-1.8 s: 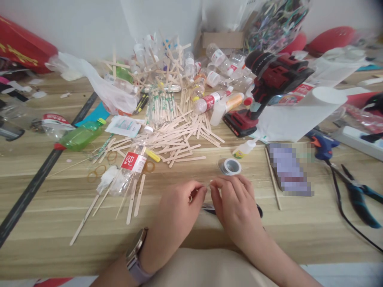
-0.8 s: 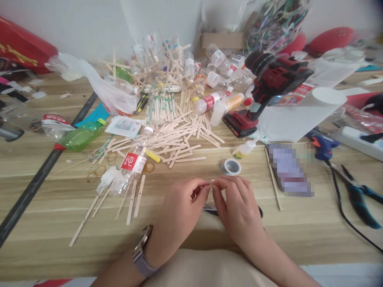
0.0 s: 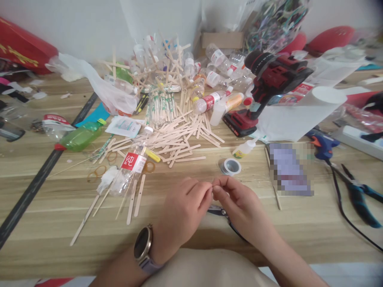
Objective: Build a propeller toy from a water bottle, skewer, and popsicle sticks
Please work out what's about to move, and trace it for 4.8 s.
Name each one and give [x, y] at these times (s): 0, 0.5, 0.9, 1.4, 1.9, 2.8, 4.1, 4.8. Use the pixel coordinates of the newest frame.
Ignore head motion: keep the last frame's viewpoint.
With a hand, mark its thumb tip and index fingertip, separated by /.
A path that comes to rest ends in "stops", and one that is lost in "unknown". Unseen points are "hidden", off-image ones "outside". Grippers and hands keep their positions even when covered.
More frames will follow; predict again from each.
left hand: [208, 187]/[211, 193] [204, 191]/[208, 197] [205, 190]/[208, 196] [206, 193]/[209, 197] [206, 196]/[206, 200] [206, 197]/[212, 196] [208, 190]/[206, 195] [208, 194]/[206, 198]
right hand: [214, 184]/[213, 193] [215, 187]/[213, 192] [214, 185]/[213, 193] [213, 186]/[214, 197] [216, 193]/[211, 193] [218, 193]/[216, 197] [215, 191]/[208, 193] [219, 193]/[217, 197]

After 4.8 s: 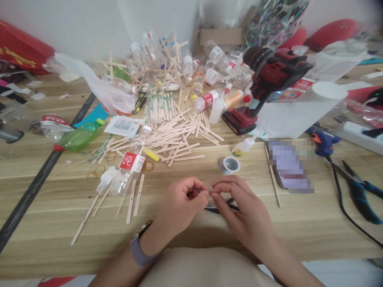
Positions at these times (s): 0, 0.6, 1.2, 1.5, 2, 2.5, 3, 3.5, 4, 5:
white plastic ring: hidden [214, 184] [210, 183] [208, 182] [207, 183] [205, 184] [199, 192] [200, 196] [202, 201] [196, 205]
thin string: [210, 192] [211, 191] [209, 190] [207, 189] [208, 187] [205, 192] [205, 196] [204, 192] [201, 187] [199, 188]
left hand: [206, 192]/[204, 197] [201, 190]/[207, 193] [206, 189]/[205, 194] [204, 188]/[202, 193] [206, 190]/[207, 189] [204, 192]/[208, 196] [198, 196]/[196, 209] [199, 191]/[197, 208] [195, 183]/[187, 196] [197, 180]/[187, 192]
right hand: [218, 191]/[215, 196] [224, 188]/[223, 201] [217, 180]/[215, 190] [213, 179]/[212, 188] [215, 179]/[214, 190] [211, 192]/[210, 200] [208, 191]/[209, 199] [213, 185]/[213, 197] [213, 183]/[211, 193] [203, 185]/[203, 196]

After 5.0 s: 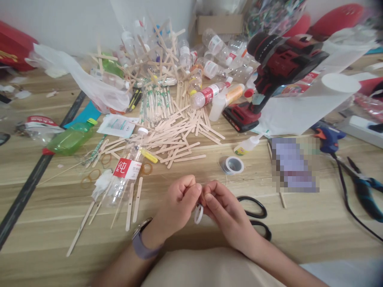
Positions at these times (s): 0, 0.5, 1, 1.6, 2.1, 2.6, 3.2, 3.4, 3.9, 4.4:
clear water bottle with skewer: [125, 171] [125, 171] [125, 171] [125, 171] [129, 167] [151, 164] [183, 159] [191, 161] [184, 157] [190, 159]
white plastic ring: [199, 214] [199, 215] [200, 216] [252, 178] stops
thin string: [202, 195] [201, 195] [202, 195] [200, 184] [200, 184] [212, 182] [229, 179] [225, 185] [229, 179] [221, 195]
left hand: [199, 185]/[189, 199] [199, 185]/[189, 200] [200, 186]/[190, 201] [186, 200]/[179, 181] [132, 187]/[115, 170] unknown
right hand: [206, 192]/[206, 203] [206, 193]/[207, 203] [205, 192]/[206, 203] [226, 205]/[222, 194] [251, 214]/[237, 204] [242, 179]/[237, 172] [230, 184]/[218, 169] [204, 202]/[195, 172] [266, 181]/[256, 181] [224, 200]/[215, 191]

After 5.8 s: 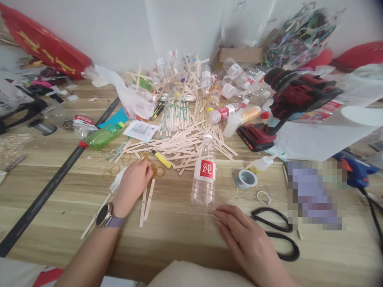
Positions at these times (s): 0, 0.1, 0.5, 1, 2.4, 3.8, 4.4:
thin string: [230, 198] [231, 198] [231, 198] [231, 198] [231, 188] [230, 199] [230, 200]
yellow rubber band: [150, 168] [150, 167] [144, 161] [140, 157] hidden [207, 225] [203, 215]
left hand: [149, 169]/[151, 172] [148, 166]/[149, 168] [142, 155]/[140, 156] [143, 153]/[140, 156] [135, 165]/[134, 158] [203, 229]/[205, 239] [194, 212]/[196, 217]
right hand: [222, 222]/[211, 216] [223, 222]/[212, 216] [225, 221]/[214, 217] [226, 221]/[215, 217] [212, 205]/[222, 214] [206, 219]/[201, 229] [210, 224]/[207, 227]

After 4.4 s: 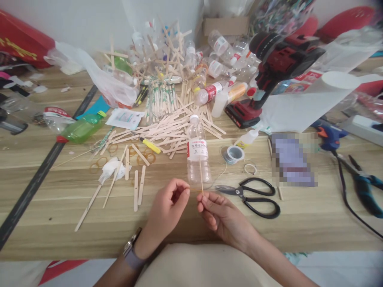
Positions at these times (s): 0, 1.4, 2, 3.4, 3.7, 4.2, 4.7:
clear water bottle with skewer: [197, 151] [195, 153] [194, 147] [187, 150] [176, 153] [185, 145] [182, 147]
yellow rubber band: [194, 191] [198, 201] [202, 200] [195, 201] [195, 192] [193, 188] [194, 193]
left hand: [186, 190]/[188, 195] [195, 200]/[186, 215] [208, 197]/[205, 205] [197, 192]/[196, 202] [192, 195]/[198, 200] [177, 197]/[186, 194] [197, 198]/[195, 211]
right hand: [200, 197]/[199, 201] [201, 200]/[203, 205] [204, 198]/[202, 202] [187, 216]/[178, 200] [189, 197]/[188, 206] [201, 188]/[199, 197] [198, 193]/[196, 205]

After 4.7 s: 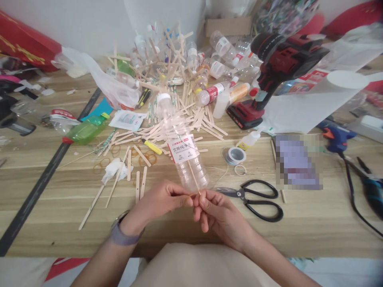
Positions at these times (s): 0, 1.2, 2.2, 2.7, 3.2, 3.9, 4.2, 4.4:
clear water bottle with skewer: [183, 149] [180, 148] [177, 147] [180, 140] [178, 143] [188, 142] [182, 143] [182, 142]
yellow rubber band: [194, 195] [194, 195] [188, 188] [191, 188] [191, 191] [191, 182] [191, 184] [191, 181]
left hand: [198, 200]/[195, 213] [197, 190]/[190, 196] [190, 186]/[189, 206] [179, 196]/[184, 198] [191, 192]/[191, 202] [197, 177]/[194, 191] [197, 179]/[190, 189] [196, 178]/[188, 187]
right hand: [198, 195]/[196, 207] [207, 204]/[207, 208] [179, 192]/[184, 206] [194, 180]/[192, 189] [191, 184]/[192, 196] [193, 179]/[192, 187] [191, 181]/[193, 189] [198, 186]/[200, 195]

